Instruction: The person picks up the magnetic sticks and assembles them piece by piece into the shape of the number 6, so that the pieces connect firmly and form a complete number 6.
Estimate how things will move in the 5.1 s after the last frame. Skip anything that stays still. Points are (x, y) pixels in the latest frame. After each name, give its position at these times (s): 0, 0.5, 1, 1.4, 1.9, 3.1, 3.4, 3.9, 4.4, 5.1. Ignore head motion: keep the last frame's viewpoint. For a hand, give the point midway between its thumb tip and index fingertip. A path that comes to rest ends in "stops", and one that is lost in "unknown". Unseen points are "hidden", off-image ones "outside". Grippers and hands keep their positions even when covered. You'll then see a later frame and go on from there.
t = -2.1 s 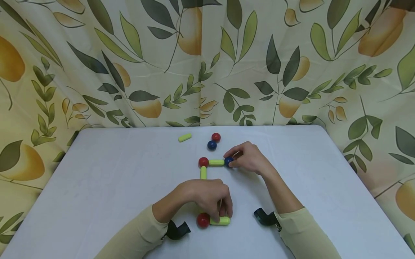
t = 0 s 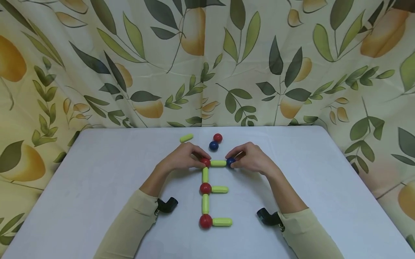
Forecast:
red magnetic ball: (218, 138) (218, 138) (219, 139) (222, 141) (231, 145) (234, 182) (234, 185) stops
right hand: (236, 161) (229, 137) (226, 138) (229, 139) (238, 145) (240, 183) (239, 187) (238, 190) (235, 191) (233, 190)

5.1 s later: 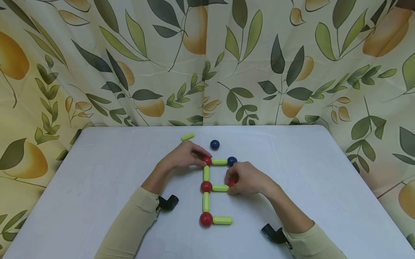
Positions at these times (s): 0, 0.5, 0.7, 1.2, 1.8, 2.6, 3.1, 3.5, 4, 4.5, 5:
left hand: (216, 161) (216, 161) (216, 161) (216, 161) (216, 161) (216, 161) (216, 161) (216, 161) (212, 156) (197, 137) (196, 137)
right hand: (234, 188) (234, 188) (234, 187) (235, 187) (235, 188) (235, 184) (237, 167) (239, 159) stops

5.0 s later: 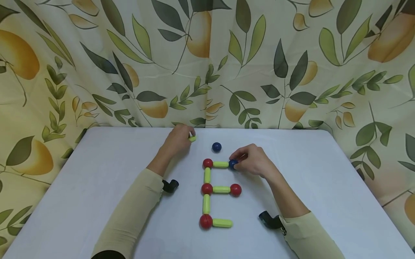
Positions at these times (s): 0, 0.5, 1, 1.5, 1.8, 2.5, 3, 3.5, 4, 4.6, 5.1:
lime green magnetic stick: (191, 139) (193, 142) (198, 148) (206, 158) (210, 163) (225, 182) (233, 197) (237, 204) stops
left hand: (198, 139) (203, 142) (207, 147) (216, 154) (220, 160) (234, 179) (241, 193) (244, 201) (244, 202) (245, 202) (242, 198)

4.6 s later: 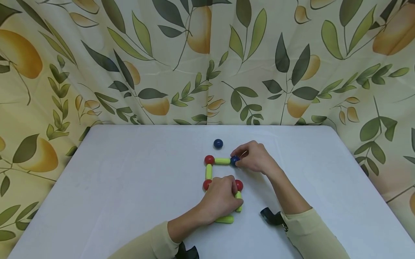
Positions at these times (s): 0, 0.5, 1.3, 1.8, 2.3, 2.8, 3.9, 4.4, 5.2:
blue magnetic ball: (218, 144) (218, 144) (218, 144) (218, 144) (218, 144) (218, 144) (219, 145) (222, 146) (229, 155)
left hand: (246, 198) (244, 195) (218, 159) stops
right hand: (241, 160) (242, 159) (241, 160) (241, 159) (239, 158) (232, 145) (225, 144) (228, 145) (235, 155)

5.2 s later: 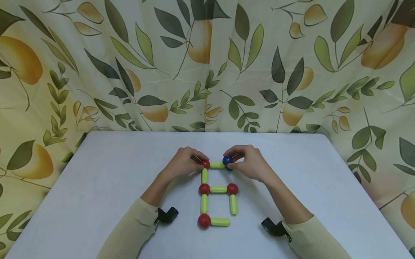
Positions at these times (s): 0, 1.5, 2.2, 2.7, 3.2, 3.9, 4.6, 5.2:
blue magnetic ball: (228, 161) (234, 210) (235, 220) (234, 219) (233, 218) (232, 217) (233, 217) (235, 220)
right hand: (233, 161) (238, 211) (239, 222) (236, 223) (231, 223) (232, 223) (232, 222) (235, 205)

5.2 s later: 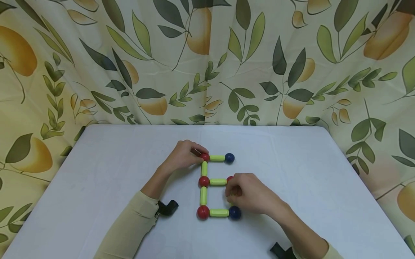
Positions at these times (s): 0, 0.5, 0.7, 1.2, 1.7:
right hand: (235, 198) (236, 181) stops

